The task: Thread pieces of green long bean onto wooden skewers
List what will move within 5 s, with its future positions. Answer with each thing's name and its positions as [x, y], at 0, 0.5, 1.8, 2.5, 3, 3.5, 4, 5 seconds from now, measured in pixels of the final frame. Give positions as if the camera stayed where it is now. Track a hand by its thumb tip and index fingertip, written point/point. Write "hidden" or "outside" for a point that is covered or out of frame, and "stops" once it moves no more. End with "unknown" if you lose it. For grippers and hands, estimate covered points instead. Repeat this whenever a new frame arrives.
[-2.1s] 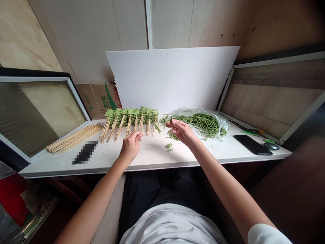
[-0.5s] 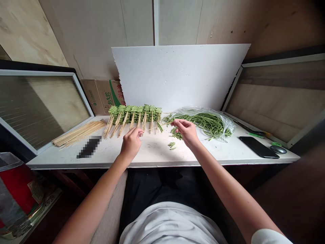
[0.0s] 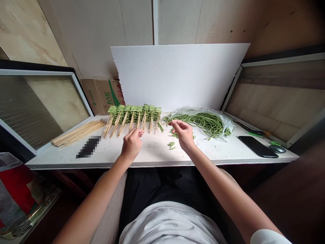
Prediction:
green bean piece: [170, 123] [163, 127] [159, 126] [160, 126] [163, 126] stops
green bean piece: hidden hidden [171, 143] [175, 123] [175, 122] [175, 122] [173, 122] [170, 125]
left hand: [135, 138]/[145, 134] [136, 137]/[145, 134] [140, 134]/[144, 135] [141, 133]/[145, 133] [142, 134]/[146, 134] [141, 135]/[146, 135] [137, 136]/[145, 134] [136, 139]/[145, 136]
right hand: [171, 122]/[169, 125] [165, 126]/[164, 129] [173, 143]/[170, 143] [177, 123]/[174, 124] [178, 121]/[174, 122] [177, 120]/[174, 123] [175, 122]/[172, 123] [170, 125]/[168, 126]

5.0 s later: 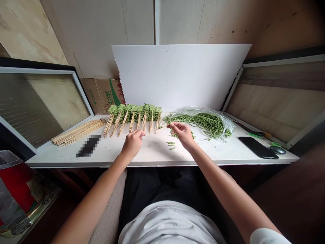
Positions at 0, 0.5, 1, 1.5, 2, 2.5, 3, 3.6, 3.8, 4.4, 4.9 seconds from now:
green bean piece: [170, 125] [164, 129] [160, 125] hidden hidden hidden hidden hidden hidden hidden hidden
green bean piece: [171, 142] [171, 142] [171, 142] [171, 142] [175, 123] [174, 122] [174, 122] [173, 122] [172, 122] [171, 124] [168, 125]
right hand: [170, 124]/[168, 126] [166, 127]/[165, 130] [167, 133]/[165, 134] [171, 141]/[169, 141] [176, 123]/[174, 125] [176, 121]/[173, 122] [176, 121]/[173, 122] [174, 121]/[172, 123] [174, 120]/[172, 123] [172, 123]/[171, 124] [171, 123]/[171, 125]

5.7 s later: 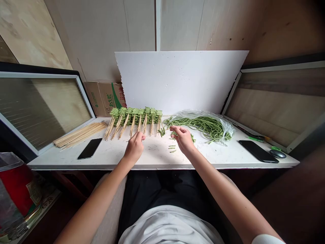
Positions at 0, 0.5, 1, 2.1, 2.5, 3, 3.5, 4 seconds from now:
green bean piece: [170, 128] [169, 127] [168, 128] [161, 127] hidden hidden hidden hidden
green bean piece: [172, 146] [172, 146] [172, 146] [172, 146] [172, 146] [175, 125] stops
right hand: [172, 126]/[172, 128] [171, 128]/[170, 127] [170, 128]/[170, 130] [167, 135]/[167, 134] [172, 147]/[172, 147] [177, 124]/[174, 127] stops

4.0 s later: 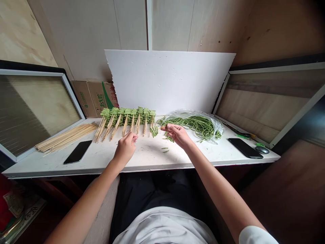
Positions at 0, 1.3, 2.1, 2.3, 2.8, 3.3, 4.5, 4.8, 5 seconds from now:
green bean piece: [166, 127] [158, 133] [155, 128] hidden hidden hidden hidden hidden hidden
green bean piece: [165, 148] [165, 148] [164, 148] [164, 144] [167, 127] [166, 127] [163, 128] stops
right hand: [169, 125]/[166, 127] [163, 129]/[161, 132] [163, 149]/[164, 147] [162, 145]/[164, 144] [168, 126]/[166, 127] [168, 125]/[164, 126] [165, 126]/[164, 127] [164, 128]/[162, 129] [163, 128]/[162, 129]

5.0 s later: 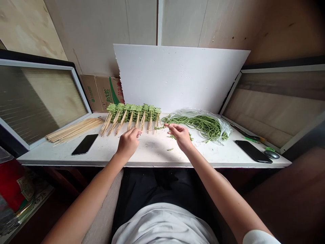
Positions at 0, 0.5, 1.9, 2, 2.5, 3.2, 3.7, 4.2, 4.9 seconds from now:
green bean piece: [170, 149] [170, 149] [169, 140] [169, 133] [173, 124] [172, 123] [170, 123] stops
right hand: [170, 126]/[168, 126] [168, 126]/[167, 128] [167, 143]/[168, 141] [169, 134]/[170, 134] [175, 122]/[172, 123] [174, 122]/[172, 124] [173, 122]/[171, 122] [171, 124]/[171, 121] [169, 125]/[169, 122]

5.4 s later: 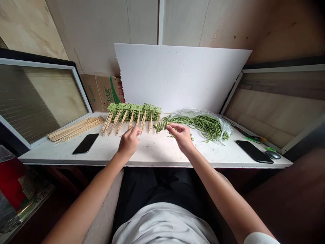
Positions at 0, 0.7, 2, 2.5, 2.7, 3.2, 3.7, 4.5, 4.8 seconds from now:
wooden skewer: [153, 128] [154, 127] [145, 123] [123, 114] [127, 112] [133, 113] [137, 113] [135, 115] [135, 115]
left hand: [131, 136]/[140, 134] [133, 136]/[141, 133] [135, 132]/[136, 132] [124, 119]/[125, 123] [127, 117]/[127, 120] [135, 116]/[134, 117] [139, 119]/[137, 118] [140, 119]/[137, 120] [141, 119]/[137, 121]
right hand: [167, 126]/[167, 126] [167, 127]/[167, 123] [180, 122]/[178, 122] [173, 123]/[172, 125] [174, 127]/[173, 129] [180, 132]/[177, 134] [184, 135]/[181, 136] stops

